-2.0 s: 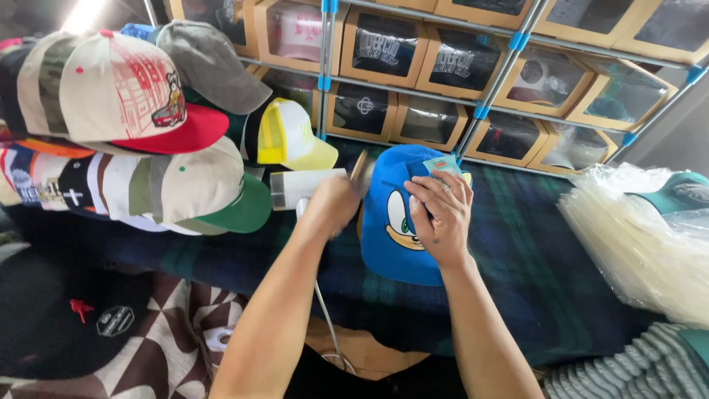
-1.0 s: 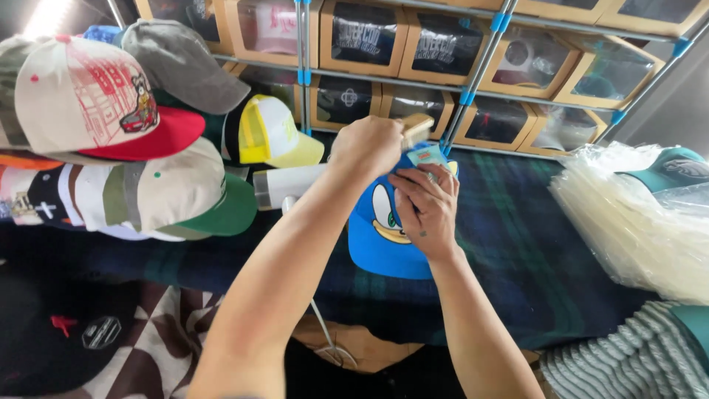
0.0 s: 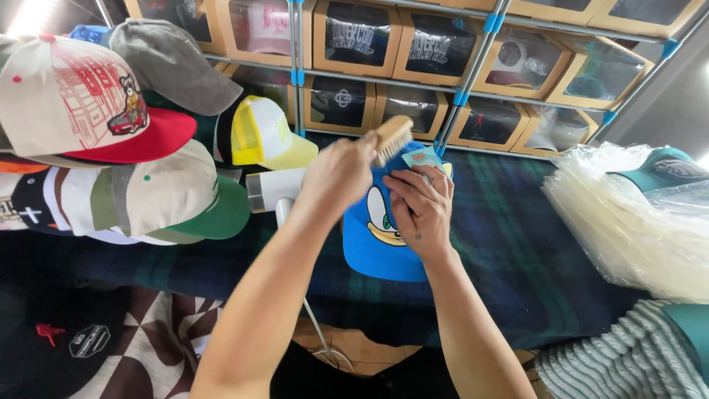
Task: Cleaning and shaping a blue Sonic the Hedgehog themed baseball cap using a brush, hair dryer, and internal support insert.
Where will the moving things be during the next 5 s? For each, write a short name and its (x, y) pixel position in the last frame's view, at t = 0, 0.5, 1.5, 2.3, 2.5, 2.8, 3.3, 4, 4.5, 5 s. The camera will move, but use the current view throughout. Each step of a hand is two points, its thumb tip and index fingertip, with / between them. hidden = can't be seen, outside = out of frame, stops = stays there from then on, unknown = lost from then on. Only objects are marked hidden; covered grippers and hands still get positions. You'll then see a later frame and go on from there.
wooden cleaning brush: (388, 141) (329, 179) (330, 181) (328, 200) (345, 178) (349, 156) (385, 131) (358, 132) (394, 126) (384, 132)
left hand: (370, 152)/(376, 138) (312, 189)/(317, 190) (319, 178)/(312, 177) (317, 208)/(318, 217) (335, 195)/(340, 198) (340, 179)/(336, 162) (362, 131)/(364, 143) (341, 139)/(333, 155) (373, 116)/(370, 126) (366, 131)/(360, 146)

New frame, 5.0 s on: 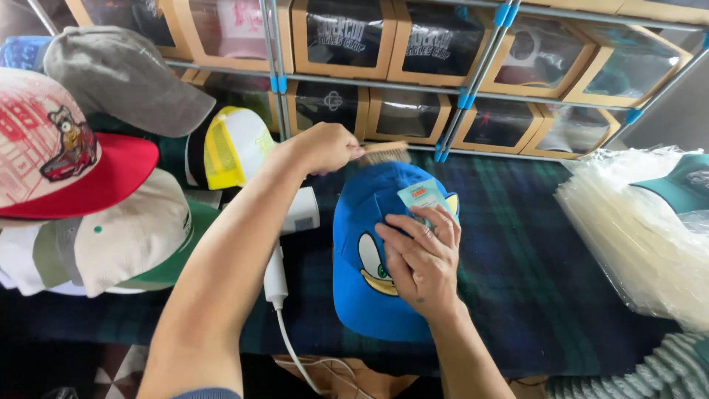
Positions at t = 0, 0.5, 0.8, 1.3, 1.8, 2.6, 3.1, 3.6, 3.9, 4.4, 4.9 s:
wooden cleaning brush: (379, 152) (391, 151) (335, 183) (387, 152) (350, 151) (338, 203) (319, 211) (300, 198) (363, 247) (403, 216) (351, 255)
left hand: (358, 151)/(352, 169) (366, 143)/(367, 154) (325, 184)/(315, 203) (363, 158)/(362, 162) (331, 161)/(322, 179) (325, 245)/(325, 219) (315, 247)/(311, 226) (291, 222)/(284, 224) (347, 294)/(347, 261) (392, 254)/(385, 216) (351, 304)/(337, 269)
right hand: (391, 238)/(376, 225) (389, 239)/(374, 225) (387, 242)/(375, 228) (390, 239)/(378, 226) (390, 237)/(375, 225) (395, 234)/(381, 227) (393, 237)/(379, 227) (375, 221)/(381, 209) (381, 155)/(382, 161) (428, 187)/(424, 171) (438, 186)/(429, 169)

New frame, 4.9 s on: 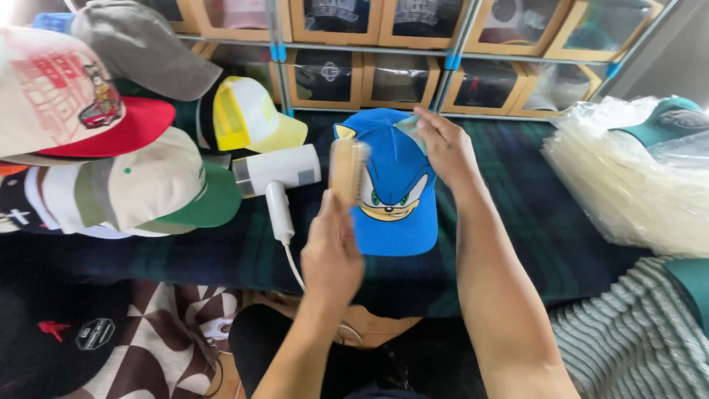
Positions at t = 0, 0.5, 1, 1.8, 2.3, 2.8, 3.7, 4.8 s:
wooden cleaning brush: (346, 177) (383, 205) (350, 199) (370, 162) (392, 233) (307, 173) (346, 125) (314, 188)
left hand: (348, 220)/(334, 189) (355, 226)/(361, 202) (322, 213)/(326, 196) (340, 187)/(349, 157) (364, 245)/(373, 241) (284, 198)/(291, 175) (334, 161)/(336, 129) (287, 202)/(293, 180)
right hand: (421, 120)/(414, 108) (410, 119)/(400, 108) (403, 114)/(398, 107) (407, 113)/(397, 110) (405, 112)/(394, 107) (404, 111)/(398, 108) (407, 111)/(396, 105) (408, 111)/(399, 110)

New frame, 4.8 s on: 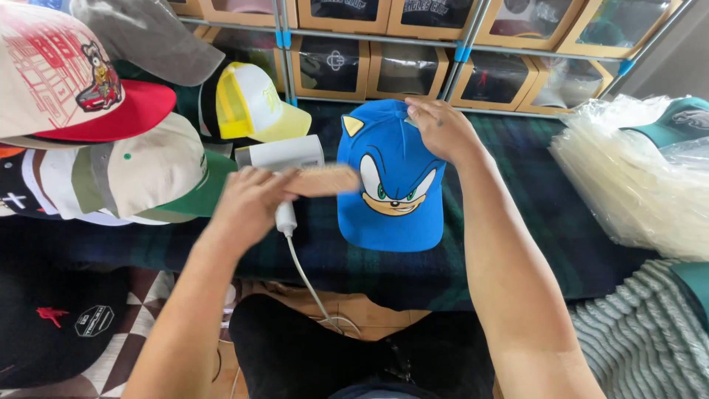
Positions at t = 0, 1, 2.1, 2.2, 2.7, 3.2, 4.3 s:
wooden cleaning brush: (318, 181) (314, 211) (362, 210) (344, 208) (442, 223) (466, 215) (470, 210)
left hand: (291, 194)/(298, 173) (358, 222)/(345, 224) (333, 245)/(352, 223) (325, 246)/(349, 226) (336, 242)/(362, 229) (352, 235)/(367, 238) (357, 234)/(368, 235)
right hand: (417, 104)/(408, 103) (356, 257)/(349, 214) (402, 237)/(390, 220) (372, 230)/(368, 214) (471, 259)/(468, 246) (489, 249)/(486, 240) (491, 247)/(498, 233)

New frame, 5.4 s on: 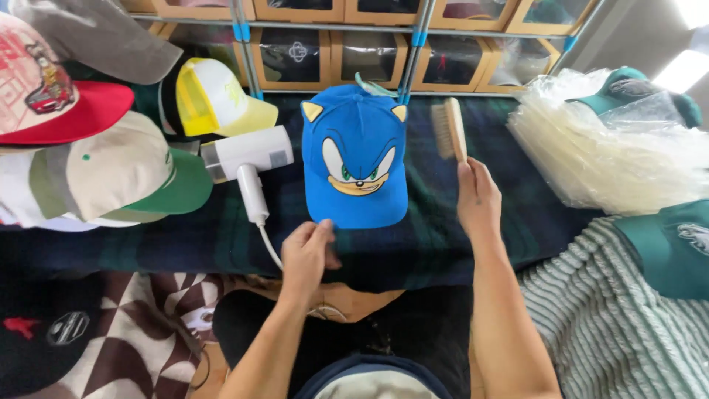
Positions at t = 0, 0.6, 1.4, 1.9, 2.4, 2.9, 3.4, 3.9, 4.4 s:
wooden cleaning brush: (452, 134) (371, 156) (408, 83) (364, 130) (334, 176) (454, 179) (455, 155) (399, 79) (421, 125)
left hand: (327, 222)/(331, 240) (353, 84)/(359, 83) (320, 91)/(332, 83) (325, 97)/(336, 92) (330, 90)/(335, 84) (328, 90)/(337, 84) (322, 88)/(333, 82) stops
right hand: (466, 164)/(464, 158) (399, 190)/(402, 164) (432, 116)/(430, 102) (395, 168)/(396, 147) (363, 200)/(361, 189) (474, 207)/(476, 195) (467, 181)/(472, 167) (422, 103)/(422, 106) (431, 142)/(421, 148)

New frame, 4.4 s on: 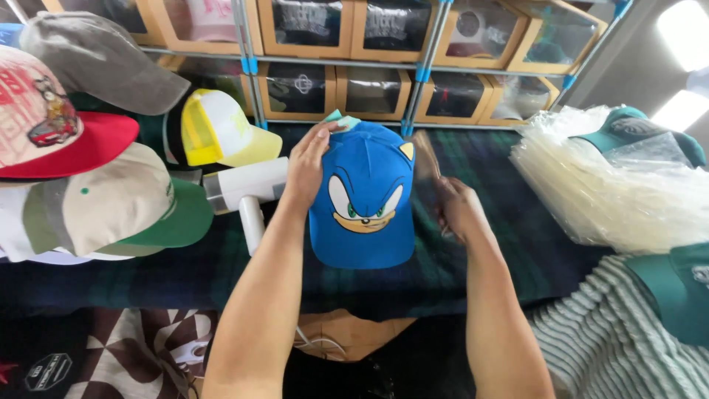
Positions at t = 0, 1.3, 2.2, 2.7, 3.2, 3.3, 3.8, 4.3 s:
wooden cleaning brush: (428, 164) (393, 121) (384, 116) (421, 167) (420, 183) (418, 192) (411, 130) (369, 142)
right hand: (438, 181)/(427, 186) (409, 132)/(409, 146) (400, 126)/(403, 135) (425, 166)/(423, 170) (422, 180)/(410, 193) (420, 188)/(415, 204) (428, 148)/(429, 157) (402, 163)/(397, 152)

